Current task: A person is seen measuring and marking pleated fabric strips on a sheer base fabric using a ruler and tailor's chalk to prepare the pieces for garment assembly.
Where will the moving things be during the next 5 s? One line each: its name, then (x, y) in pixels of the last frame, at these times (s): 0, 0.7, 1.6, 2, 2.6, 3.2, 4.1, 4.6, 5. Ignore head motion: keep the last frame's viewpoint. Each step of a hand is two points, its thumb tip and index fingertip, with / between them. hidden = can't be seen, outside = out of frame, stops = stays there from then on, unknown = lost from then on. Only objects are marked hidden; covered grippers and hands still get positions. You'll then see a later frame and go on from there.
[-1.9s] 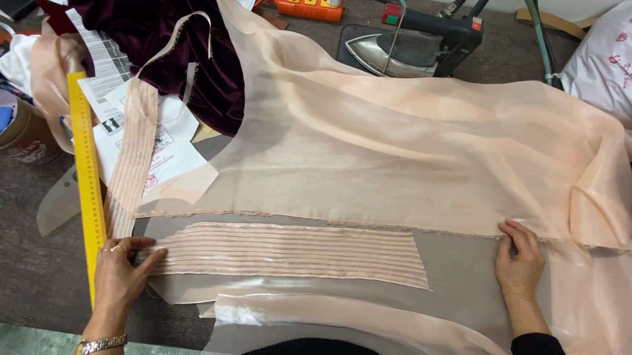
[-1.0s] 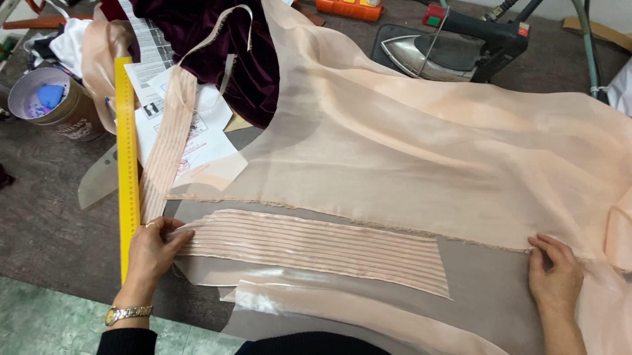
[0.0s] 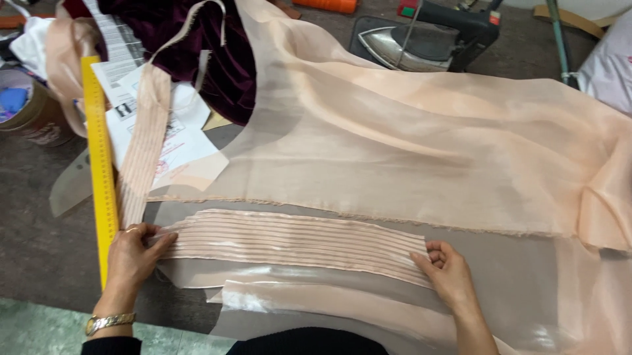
wide pleated peach fabric strip: (296, 240) (303, 222) (301, 186) (302, 188) (304, 186) (304, 186) (304, 189) (310, 188) (311, 187)
left hand: (174, 237)/(161, 238) (160, 215)/(154, 221) (163, 168)/(167, 182) (153, 174)/(169, 176) (156, 174)/(169, 175) (152, 173)/(165, 171) (173, 186)/(164, 191) (178, 176)/(174, 182) (182, 179)/(177, 180)
right hand: (414, 255)/(423, 250) (438, 232)/(444, 229) (420, 196)/(427, 203) (421, 197)/(426, 199) (425, 195)/(428, 200) (435, 189)/(433, 196) (422, 198)/(428, 200) (432, 194)/(436, 197) (427, 196)/(433, 197)

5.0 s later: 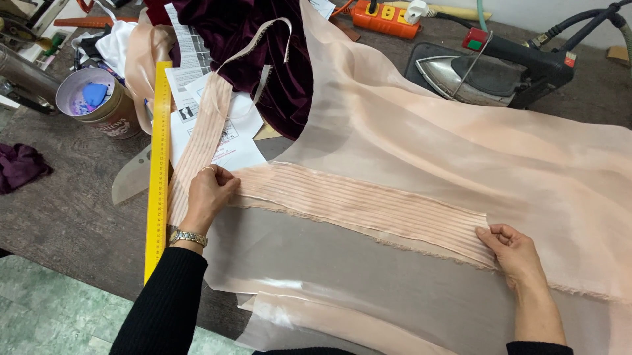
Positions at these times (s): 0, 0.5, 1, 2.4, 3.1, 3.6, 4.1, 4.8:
left hand: (236, 181)/(231, 181) (244, 181)/(234, 181) (246, 183)/(234, 182) (252, 185)/(243, 189) (250, 182)/(238, 189) (250, 181)/(237, 190) (254, 183)/(245, 187) (253, 181)/(243, 186)
right hand: (477, 230)/(483, 232) (482, 227)/(484, 233) (485, 226)/(488, 232) (499, 235)/(506, 240) (525, 262)/(522, 263) stops

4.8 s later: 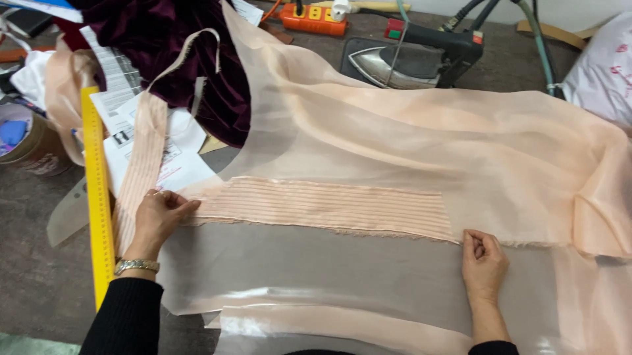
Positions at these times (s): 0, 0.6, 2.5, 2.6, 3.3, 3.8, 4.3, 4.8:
wide pleated peach fabric strip: (321, 206) (314, 206) hidden (301, 207) (311, 206) stops
right hand: (468, 235)/(467, 235) (469, 233)/(467, 233) outside outside (452, 245)/(451, 230) (447, 242)/(443, 228) stops

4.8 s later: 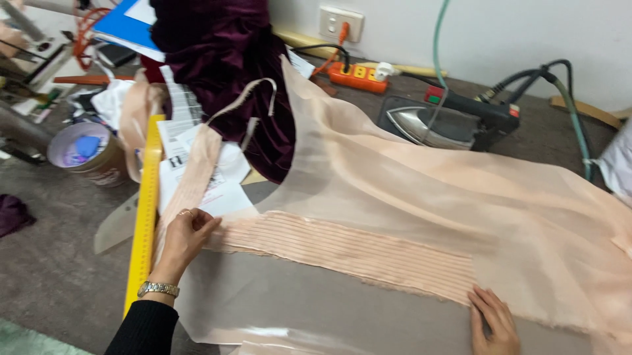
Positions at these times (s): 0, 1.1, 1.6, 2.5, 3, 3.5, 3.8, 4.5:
large sheer peach fabric: (444, 222) (444, 222) (444, 222) (444, 222) (444, 222) (444, 222) (436, 227) (413, 295)
blue tailor's chalk: (87, 145) (89, 139) (86, 142) (354, 319) (500, 328) (542, 321) (546, 305) outside
left hand: (219, 220)/(213, 226) (98, 143)/(60, 139) (87, 142)/(80, 144) (356, 324)/(351, 317) (255, 280)/(250, 283) (245, 267)/(259, 246) (245, 258)/(265, 240) (234, 287)/(239, 277)
right hand: (473, 307)/(468, 294) (493, 249)/(487, 238) (469, 282)/(461, 272) (355, 328)/(351, 322) (501, 339)/(507, 333) (540, 328)/(545, 326) (544, 310)/(548, 308) outside

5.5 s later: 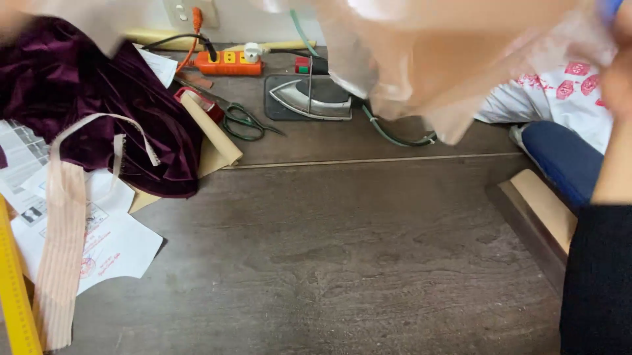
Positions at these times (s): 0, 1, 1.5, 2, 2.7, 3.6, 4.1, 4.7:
wide pleated peach fabric strip: hidden (235, 269) (221, 100) (164, 172) (207, 232) (207, 236) (227, 227) (190, 244)
large sheer peach fabric: (444, 49) (297, 148) (273, 110) (339, 147) (359, 188) (336, 180) stops
blue tailor's chalk: (610, 10) (447, 189) (552, 39) (542, 146) (531, 262) (440, 231) (414, 169) (427, 193)
left hand: (66, 70)/(51, 31) (98, 279)/(106, 261) (12, 101)/outside (139, 239)/(146, 226) (152, 349)/(172, 325) (211, 280)/(208, 266) (243, 182)/(235, 173) (251, 193)/(243, 186)
right hand: (629, 13)/(608, 15) (446, 192)/(442, 188) (525, 76)/(542, 48) unknown

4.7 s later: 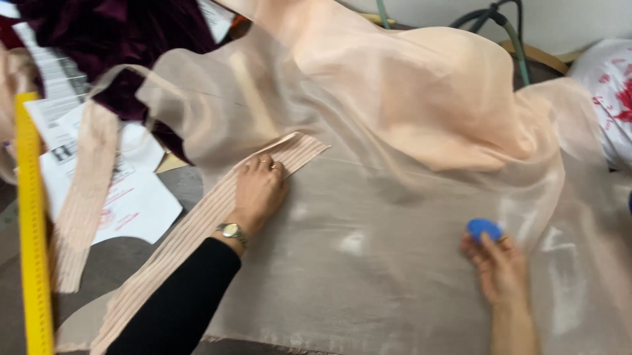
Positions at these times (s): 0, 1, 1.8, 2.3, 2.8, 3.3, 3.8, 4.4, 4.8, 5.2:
wide pleated peach fabric strip: (210, 217) (213, 227) (213, 227) (196, 247) (209, 235) (183, 257) (180, 257) (333, 135) (304, 176) (304, 176)
blue tailor's chalk: (484, 231) (345, 261) (425, 341) (329, 178) (296, 133) (314, 134) (294, 137) (448, 83) (293, 193) (234, 204)
yellow ruler: (34, 232) outside (98, 335) outside outside outside outside outside outside outside
left hand: (283, 180)/(277, 171) (35, 316)/(4, 331) (123, 352)/outside outside outside outside outside (84, 240)/(54, 253) outside outside
right hand: (485, 237)/(488, 233) (345, 270)/(343, 265) (427, 342)/(425, 334) (332, 187)/(332, 181) (296, 138)/(302, 136) (314, 139)/(319, 135) (295, 141)/(297, 136) (446, 85)/(441, 82) (297, 197)/(300, 189) (236, 207)/(241, 206)

